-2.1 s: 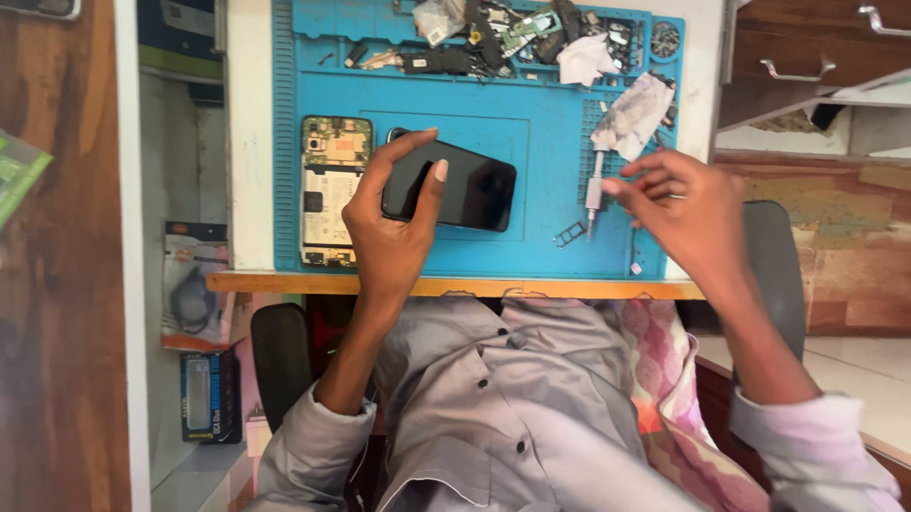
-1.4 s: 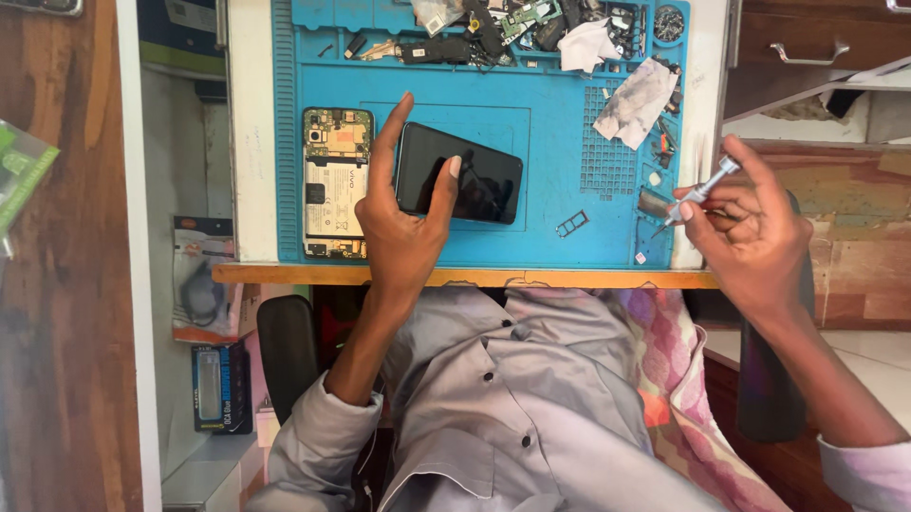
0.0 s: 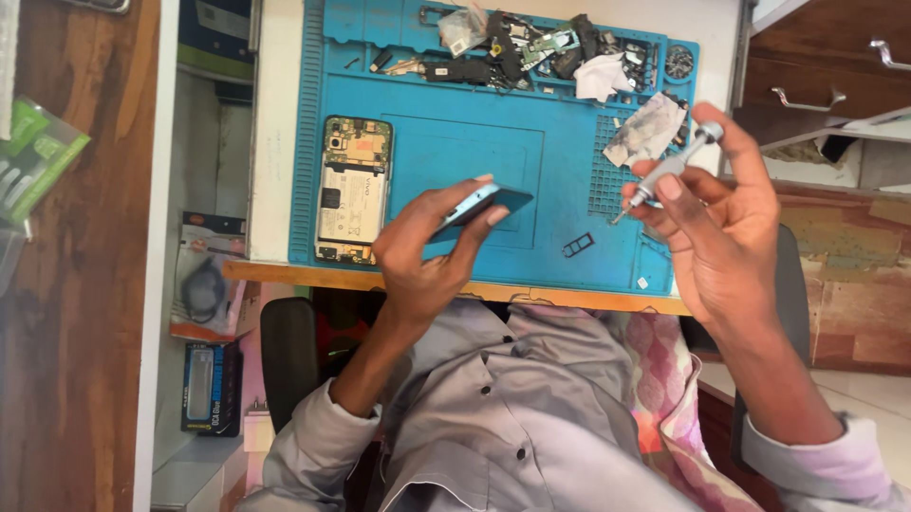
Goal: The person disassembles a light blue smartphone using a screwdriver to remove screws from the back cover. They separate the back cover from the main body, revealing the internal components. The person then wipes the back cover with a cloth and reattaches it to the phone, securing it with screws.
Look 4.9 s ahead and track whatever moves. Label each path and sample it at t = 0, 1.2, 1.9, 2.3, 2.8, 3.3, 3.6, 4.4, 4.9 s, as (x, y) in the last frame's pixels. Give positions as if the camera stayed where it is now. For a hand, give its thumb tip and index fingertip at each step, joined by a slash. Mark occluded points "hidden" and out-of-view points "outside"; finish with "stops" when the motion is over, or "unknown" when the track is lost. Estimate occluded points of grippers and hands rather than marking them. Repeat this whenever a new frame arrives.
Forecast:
light blue smartphone: (470, 210) (496, 213) (488, 222) (488, 223) (489, 222) (490, 220) (496, 223) stops
silver screwdriver: (666, 169) (586, 147) (590, 150) (604, 157) (608, 160) (617, 165) (614, 168) (612, 183) (600, 199)
left hand: (494, 207)/(477, 181) (528, 216)/(515, 186) (516, 216)/(506, 202) (517, 216)/(507, 202) (514, 218)/(507, 201) (519, 223)/(505, 190) (525, 229)/(512, 194) stops
right hand: (670, 185)/(699, 114) (579, 153)/(619, 84) (584, 157)/(648, 78) (591, 169)/(678, 90) (591, 173)/(692, 87) (601, 183)/(712, 99) (599, 185)/(703, 103) (603, 194)/(701, 128) (601, 204)/(685, 150)

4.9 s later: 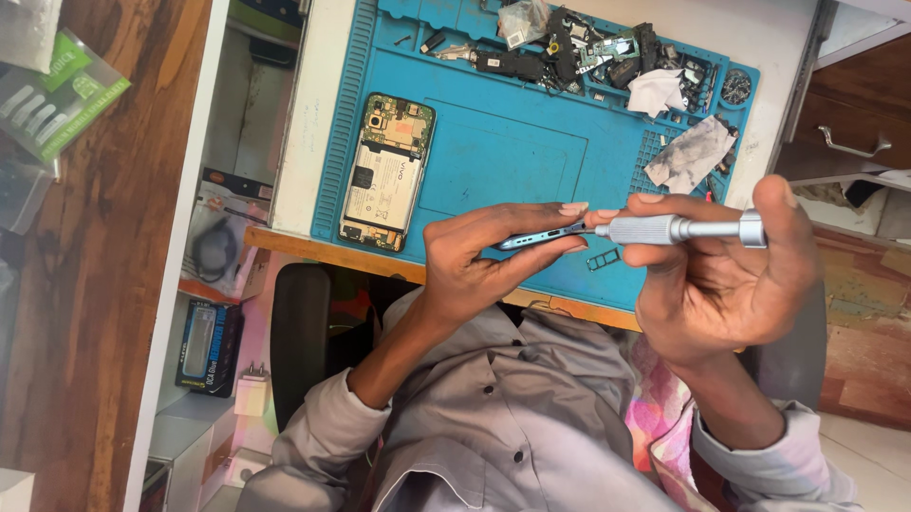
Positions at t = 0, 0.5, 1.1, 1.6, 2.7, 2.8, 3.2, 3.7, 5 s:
light blue smartphone: (542, 236) (542, 234) (547, 234) (560, 249) (560, 245) (566, 250) (566, 252) (554, 239) (542, 225)
silver screwdriver: (669, 229) (652, 236) (635, 238) (646, 247) (648, 236) (653, 242) (657, 250) (661, 241) (738, 292)
left hand: (571, 245)/(564, 211) (569, 243)/(563, 208) (574, 241)/(571, 207) (587, 255)/(584, 220) (589, 253)/(586, 216) (595, 256)/(592, 222) (595, 256)/(592, 222) (580, 244)/(576, 207) (554, 230)/(548, 215)
right hand: (660, 231)/(774, 192) (672, 236)/(726, 190) (633, 243)/(660, 221) (659, 229)/(691, 220) (623, 267)/(692, 204) (630, 274)/(685, 203) (633, 273)/(680, 222) (647, 268)/(704, 216) (735, 299)/(791, 251)

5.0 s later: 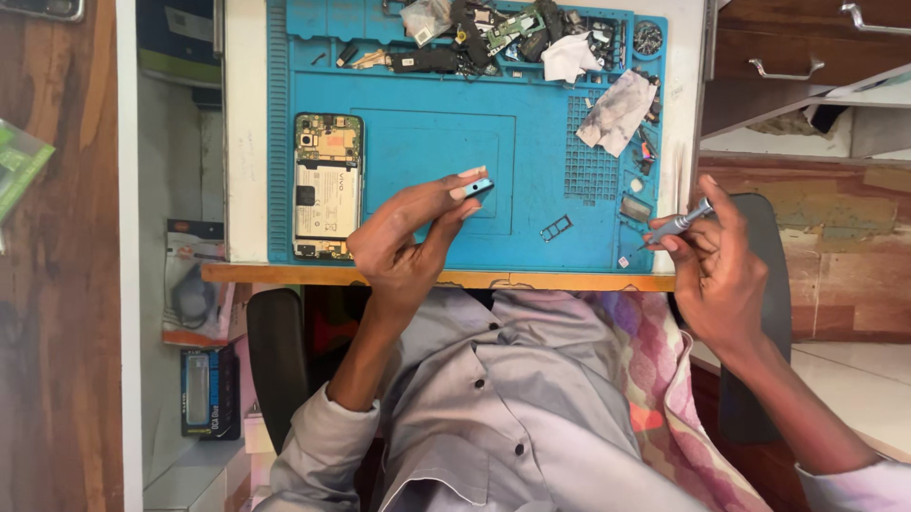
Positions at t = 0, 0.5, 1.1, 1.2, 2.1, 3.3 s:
light blue smartphone: (455, 199) (446, 198) (438, 207) (447, 208) (494, 200) (499, 196)
silver screwdriver: (672, 228) (663, 228) (676, 190) (662, 167) (548, 117) (554, 111)
left hand: (470, 202)/(456, 188) (458, 199)/(447, 188) (471, 207)/(450, 189) (481, 208)/(460, 185) (524, 207)/(503, 176) (525, 204)/(505, 173)
right hand: (672, 235)/(708, 177) (661, 238)/(690, 180) (672, 202)/(720, 132) (668, 179)/(708, 104) (536, 129)/(570, 33) (540, 127)/(577, 18)

